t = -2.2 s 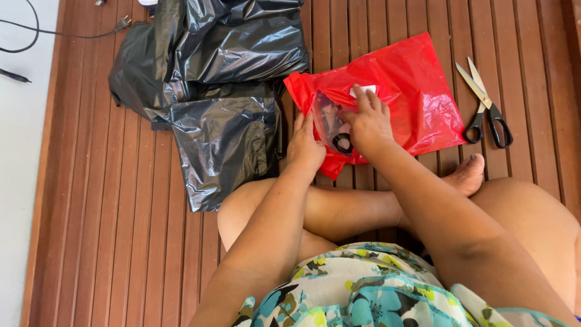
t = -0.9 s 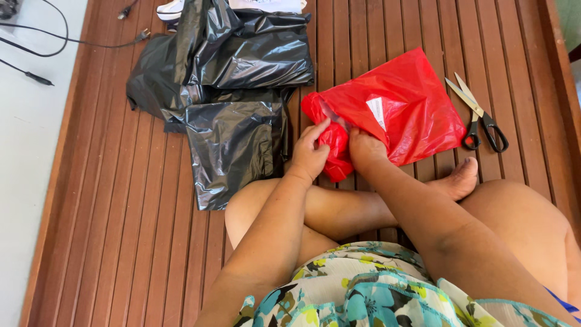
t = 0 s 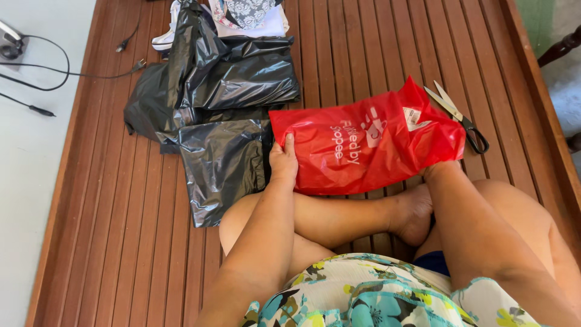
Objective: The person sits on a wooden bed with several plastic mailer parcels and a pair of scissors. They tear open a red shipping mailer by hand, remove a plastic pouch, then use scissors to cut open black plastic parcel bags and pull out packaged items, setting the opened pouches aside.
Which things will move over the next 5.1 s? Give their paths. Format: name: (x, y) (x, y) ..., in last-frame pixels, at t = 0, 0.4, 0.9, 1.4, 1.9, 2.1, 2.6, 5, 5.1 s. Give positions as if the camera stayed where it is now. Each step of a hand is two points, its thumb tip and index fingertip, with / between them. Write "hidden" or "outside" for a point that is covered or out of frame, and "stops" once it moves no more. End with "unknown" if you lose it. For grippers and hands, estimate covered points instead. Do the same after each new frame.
red Shopee mailer bag: (365, 144) (383, 131) (337, 140) (354, 277) stops
frosted pouch with blue floral fabric: hidden hidden (504, 110) (401, 111) (353, 146) (354, 139) (363, 135) hidden (354, 171)
left hand: (290, 134)/(290, 131) (273, 138)/(277, 144) (261, 144)/(249, 139) (290, 134)/(323, 139) (304, 160)/(305, 155) (306, 158)/(306, 149) (307, 150)/(305, 146) outside outside
right hand: (406, 102)/(393, 93) (433, 103)/(419, 96) (559, 91)/(533, 87) (469, 77)/(441, 71) (410, 154)/(411, 146) (420, 128)/(418, 123) (387, 142)/(387, 134) unknown

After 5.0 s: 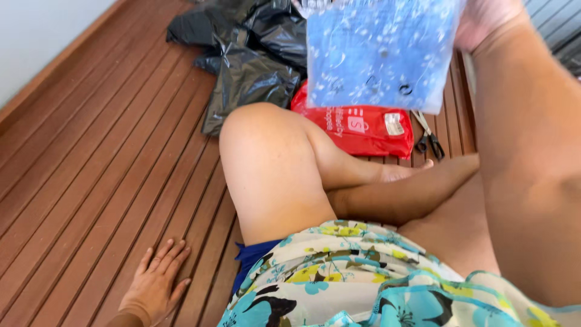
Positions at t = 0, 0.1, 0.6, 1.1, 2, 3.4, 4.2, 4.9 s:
frosted pouch with blue floral fabric: hidden (381, 51) (397, 47) (396, 43) (359, 79) (359, 83) (375, 74) (462, 57)
left hand: (187, 278)/(187, 247) (177, 265)/(179, 237) (309, 18)/(301, 26) (344, 53)/(346, 57) (320, 88)/(314, 96) (355, 104)/(356, 86) (349, 82)/(352, 77) (343, 87)/(340, 91)

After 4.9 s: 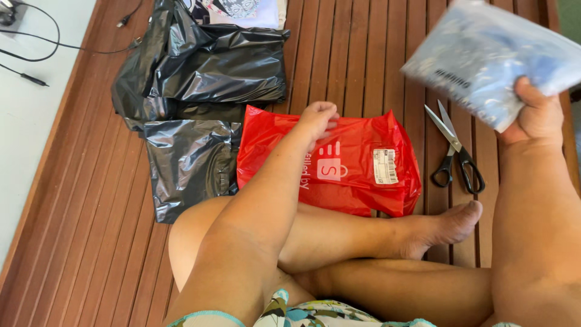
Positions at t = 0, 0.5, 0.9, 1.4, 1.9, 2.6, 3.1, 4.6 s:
frosted pouch with blue floral fabric: (490, 59) (484, 91) (467, 81) stops
black-handled scissors: (456, 146) (456, 146) (456, 146) (444, 137) (453, 136) (442, 130) (441, 128) (436, 72)
small black plastic parcel bag: (192, 165) (192, 165) (192, 165) (198, 163) (186, 126) (324, 110) (315, 102) (345, 61)
left hand: (335, 107)/(334, 107) (326, 116)/(323, 110) (208, 109)/(192, 104) (201, 173)/(193, 183) (184, 126)/(195, 126) (326, 123)/(300, 93) (338, 141)/(331, 115) (318, 49)/(320, 38)
right hand: (517, 81)/(519, 60) (507, 120)/(513, 116) (492, 114)/(507, 104) (433, 158)/(436, 153) (455, 155)/(461, 146) (446, 157)/(461, 142) (450, 154)/(456, 148) (410, 101)/(413, 103)

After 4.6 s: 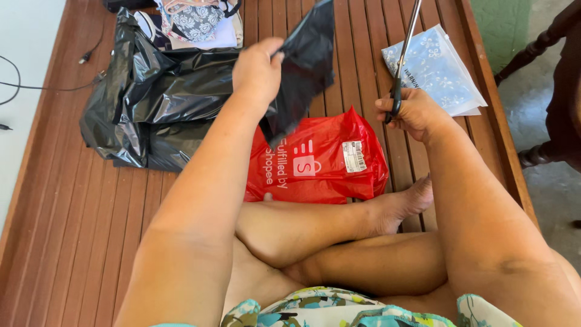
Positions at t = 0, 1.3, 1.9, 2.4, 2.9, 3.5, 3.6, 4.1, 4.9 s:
black-handled scissors: (399, 73) (357, 111) (343, 165) (311, 175) (304, 174) (297, 173) (294, 170) (317, 181) (378, 133)
small black plastic parcel bag: (300, 73) (301, 72) (313, 93) (313, 94) (311, 94) (314, 97) (316, 100) (318, 101) (312, 101)
left hand: (283, 57)/(284, 46) (296, 71)/(296, 68) (303, 117)/(301, 114) (310, 138)/(311, 137) (307, 143)/(308, 141) (311, 149)/(312, 147) (313, 152)/(314, 150) (307, 160)/(308, 158) (306, 122)/(304, 121)
right hand: (379, 101)/(382, 103) (383, 130)/(379, 147) (364, 173)/(372, 193) (337, 173)/(353, 192) (333, 175)/(350, 186) (326, 173)/(345, 185) (324, 171)/(343, 184) (363, 185)/(381, 187) (409, 148)/(413, 147)

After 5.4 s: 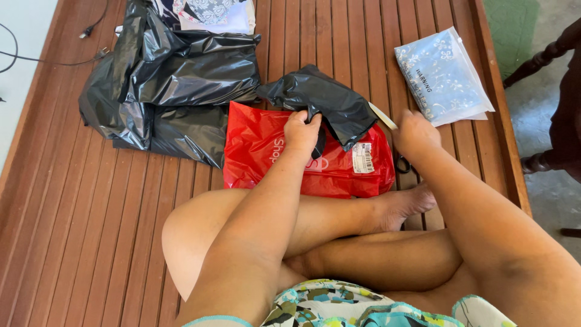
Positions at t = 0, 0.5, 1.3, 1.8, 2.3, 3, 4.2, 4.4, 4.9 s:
small black plastic parcel bag: (322, 102) (324, 108) (335, 118) (336, 125) (334, 118) (340, 131) (357, 120) (358, 116) (375, 113)
left hand: (321, 113)/(315, 114) (336, 128)/(329, 126) (332, 130)/(321, 121) (342, 131)/(334, 126) (341, 133)/(336, 123) (343, 124)/(339, 120) (313, 124)/(312, 118) (318, 124)/(317, 113) (348, 132)/(347, 118)
right hand: (392, 135)/(402, 127) (347, 132)/(351, 133) (359, 133)/(363, 130) (349, 136)/(350, 126) (349, 130)/(354, 122) (346, 130)/(346, 129) (409, 101)/(412, 100) (407, 94)/(404, 90) (360, 137)/(366, 124)

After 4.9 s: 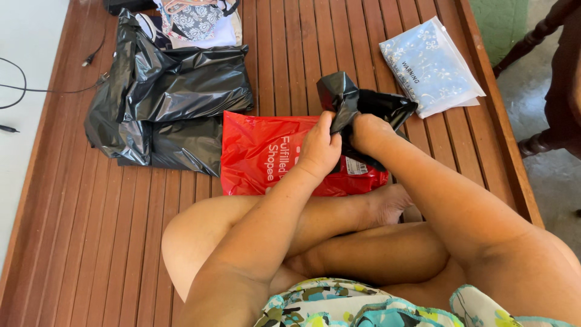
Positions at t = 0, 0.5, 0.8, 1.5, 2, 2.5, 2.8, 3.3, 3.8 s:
small black plastic parcel bag: (363, 111) (355, 106) (359, 118) (358, 119) (355, 137) (359, 121) (351, 132) (343, 150) (329, 163)
packaged water tap: hidden hidden hidden hidden (349, 104) (376, 107) (369, 104) (381, 81) (371, 86)
left hand: (337, 133)/(334, 119) (291, 99)/(294, 96) (291, 104)/(299, 102) (309, 105)/(282, 94) (326, 123)/(316, 78) (317, 131)/(341, 106) (314, 121)/(318, 82) (304, 129)/(306, 98) (291, 128)/(297, 99)
right hand: (352, 137)/(357, 122) (359, 100)/(350, 87) (353, 101)/(345, 89) (348, 108)/(343, 96) (359, 112)/(356, 99) (388, 92)/(382, 94) (375, 100)/(363, 91) (410, 65)/(400, 51) (412, 62)/(400, 50)

